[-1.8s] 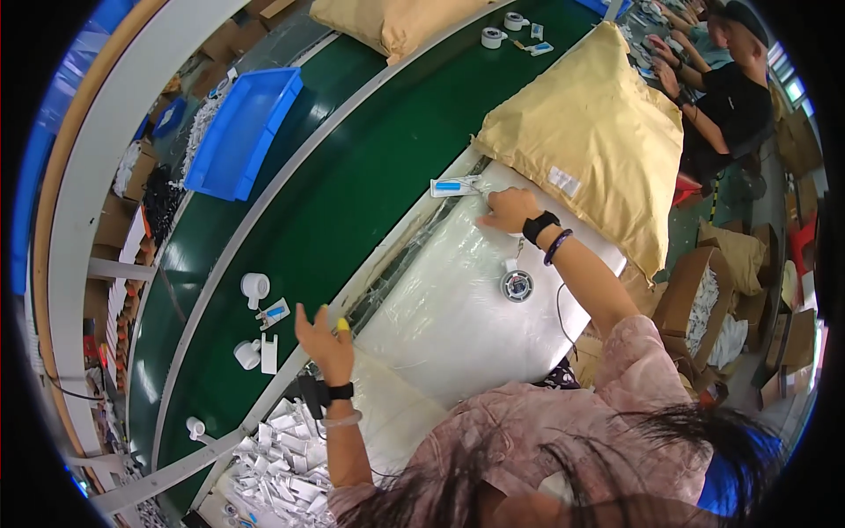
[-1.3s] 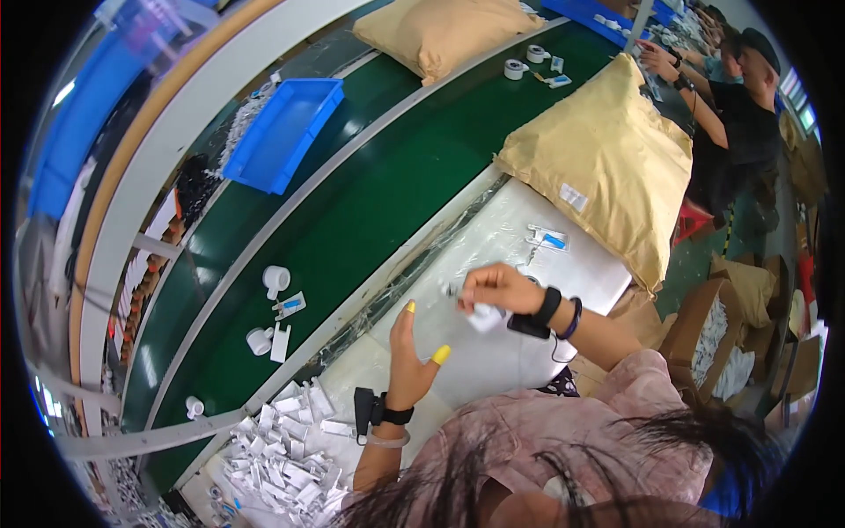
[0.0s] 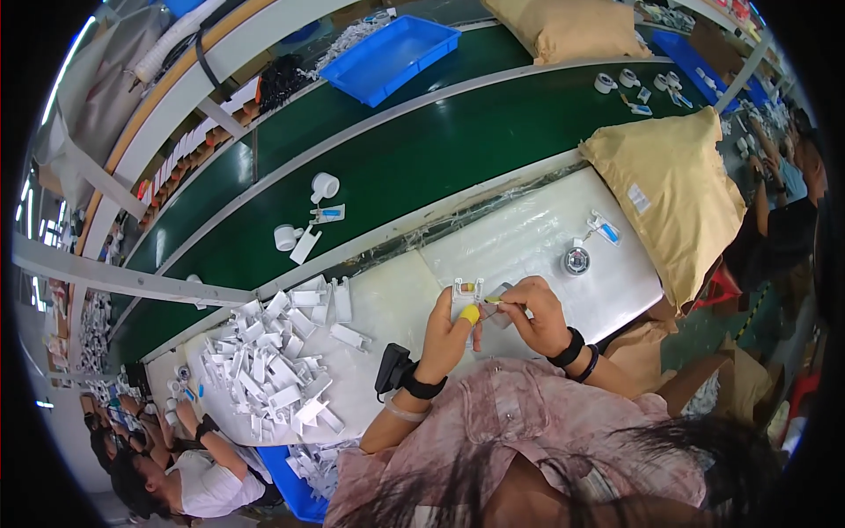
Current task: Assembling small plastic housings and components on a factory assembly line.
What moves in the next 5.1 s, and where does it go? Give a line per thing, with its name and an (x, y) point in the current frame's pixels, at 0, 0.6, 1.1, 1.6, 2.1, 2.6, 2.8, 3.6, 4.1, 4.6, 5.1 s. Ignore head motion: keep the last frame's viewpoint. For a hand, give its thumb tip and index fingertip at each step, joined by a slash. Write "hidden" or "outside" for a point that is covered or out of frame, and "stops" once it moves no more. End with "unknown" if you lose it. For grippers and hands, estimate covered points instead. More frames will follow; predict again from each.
white mini fan with wired battery handle: (479, 300) (481, 301) (486, 303) (489, 302) (491, 305) (478, 303) (446, 274) (351, 180) stops
white mini fan with wired battery handle: (580, 255) (580, 255) (580, 255) (580, 255) (580, 255) (580, 255) (580, 255) (571, 274) (522, 329) (483, 333) (481, 316)
left hand: (468, 310)/(473, 288) (479, 315)/(481, 292) (485, 321)/(485, 297) (490, 321)/(488, 291) (485, 315)/(483, 287) (470, 306)/(476, 287) (432, 252)/(434, 235) (471, 279)/(471, 255) (514, 335)/(509, 290) (486, 341)/(472, 305) (464, 310)/(471, 294)
right hand: (504, 306)/(505, 300) (501, 306)/(500, 299) (497, 311)/(498, 302) (499, 309)/(500, 301) (500, 311)/(501, 303) (496, 305)/(498, 297) (543, 270)/(548, 257) (572, 242)/(573, 251) (523, 303)/(523, 307) (512, 338)/(503, 334) (502, 300)/(500, 297)

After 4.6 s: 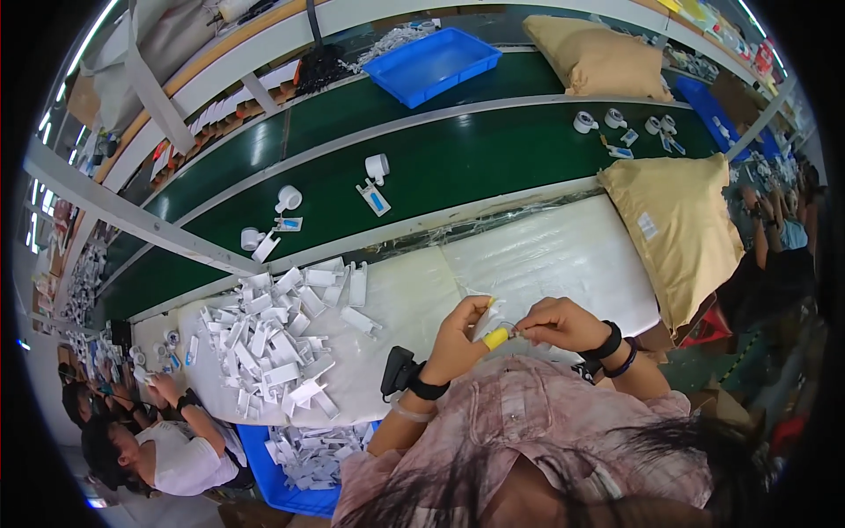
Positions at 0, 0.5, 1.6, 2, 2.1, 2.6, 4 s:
white mini fan with wired battery handle: (500, 327) (501, 310) (505, 302) (505, 305) (504, 305) (503, 307) (505, 314)
left hand: (504, 334)/(494, 299) (486, 302)/(493, 289) (498, 330)/(503, 294) (504, 329)/(503, 297) (503, 328)/(502, 298) (499, 323)/(502, 299) (503, 336)/(503, 307)
right hand: (528, 333)/(520, 329) (523, 296)/(523, 292) (515, 315)/(515, 309) (514, 319)/(515, 310) (513, 320)/(514, 311) stops

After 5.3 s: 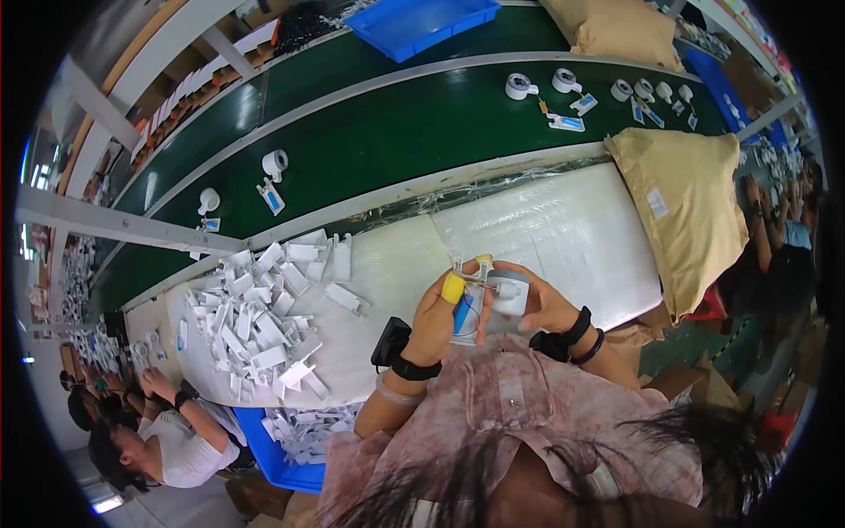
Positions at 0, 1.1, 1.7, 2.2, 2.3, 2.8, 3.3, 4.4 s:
white mini fan with wired battery handle: (491, 294) (480, 262) (454, 272) (423, 271) (421, 276) (395, 291) (333, 328) (333, 323)
white plastic handle cover: (346, 298) (346, 298) (346, 298) (346, 298) (346, 298) (346, 298) (333, 288) (425, 278)
left hand: (457, 277)/(477, 258) (446, 282)/(481, 281) (444, 272)/(465, 261) (423, 264)/(429, 246) (420, 266)/(427, 248) (402, 285)/(394, 269) (319, 324)/(332, 303) (320, 315)/(325, 298)
right hand: (517, 326)/(494, 267) (499, 266)/(472, 218) (444, 255)/(441, 232) (477, 268)/(458, 261) (474, 290)/(456, 281) (433, 336)/(415, 302) (370, 293)/(352, 291) (420, 287)/(425, 285)

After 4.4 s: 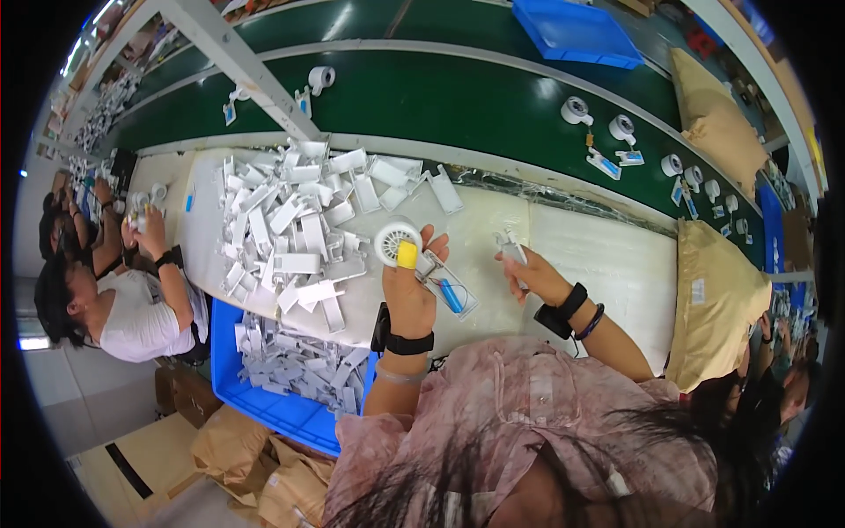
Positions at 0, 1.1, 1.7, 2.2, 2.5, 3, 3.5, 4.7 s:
white mini fan with wired battery handle: (411, 257) (465, 253) (487, 239) (508, 230) (511, 223) (506, 235) (512, 246) (519, 244)
white plastic handle cover: (514, 256) (486, 276) (506, 275) (518, 271) (520, 268) (517, 270) (520, 275) (527, 279)
left hand: (405, 243)/(411, 229) (456, 245)/(441, 225) (476, 251)/(453, 216) (490, 243)/(468, 207) (492, 242)/(472, 205) (484, 253)/(463, 212) (494, 254)/(468, 218) (495, 246)/(474, 207)
right hand: (503, 262)/(499, 263) (471, 298)/(485, 253) (503, 282)/(489, 280) (515, 278)/(494, 283) (522, 281)/(495, 277) (509, 299)/(525, 277) (512, 303)/(531, 281) (523, 287)/(509, 288)

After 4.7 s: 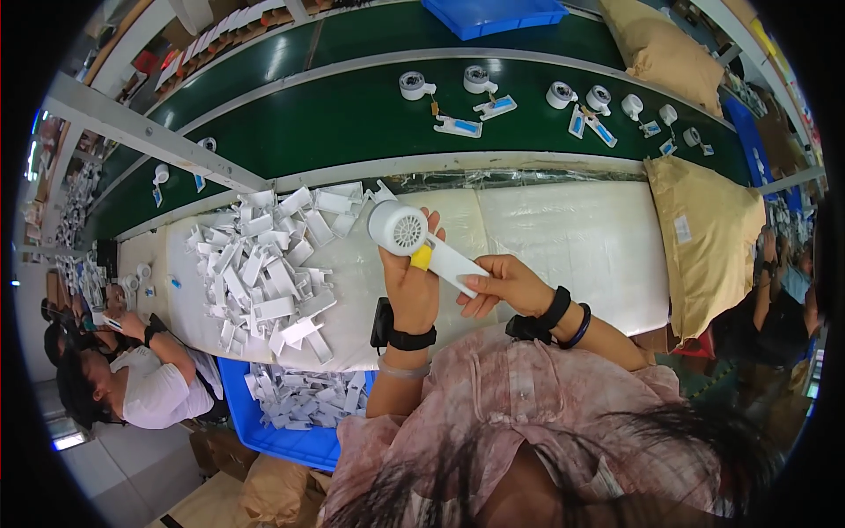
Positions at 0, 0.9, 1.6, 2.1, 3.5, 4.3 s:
white mini fan with wired battery handle: (412, 239) (456, 218) (373, 176) (316, 112) (314, 87) (314, 87)
white mini fan with wired battery handle: (417, 88) (417, 88) (417, 88) (417, 88) (545, 268) (563, 277)
white plastic handle cover: (456, 268) (521, 216) (416, 198) hidden (319, 107) (319, 107)
left hand: (425, 244)/(398, 214) (455, 250)/(454, 226) (373, 184)/(381, 178) (330, 128)/(308, 118) (495, 261)/(494, 231) (510, 268)/(514, 256)
right hand: (467, 276)/(457, 280) (471, 275)/(472, 249) (461, 277)/(459, 267) (478, 272)/(478, 264) (521, 259)/(517, 267) (551, 276)/(551, 264)

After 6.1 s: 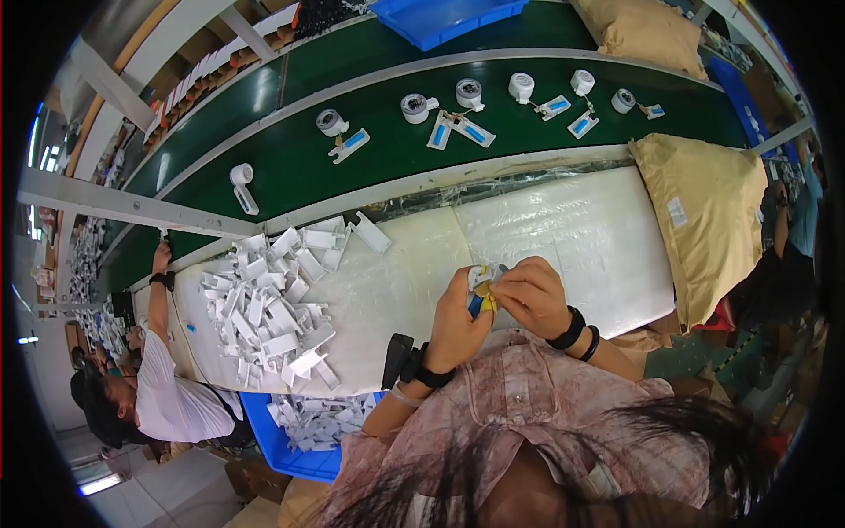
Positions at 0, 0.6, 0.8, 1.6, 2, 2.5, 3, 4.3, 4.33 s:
white mini fan with wired battery handle: (486, 281) (495, 277) (499, 274) (514, 267) (522, 266) (532, 270) (540, 265) (554, 263) (554, 262)
left hand: (486, 301)/(481, 272) (497, 297)/(495, 272) (502, 294)/(500, 269) (516, 286)/(518, 263) (528, 279)/(522, 251) (538, 275)/(534, 256) (547, 275)/(543, 249) (554, 270)/(556, 253) (554, 269)/(556, 252)

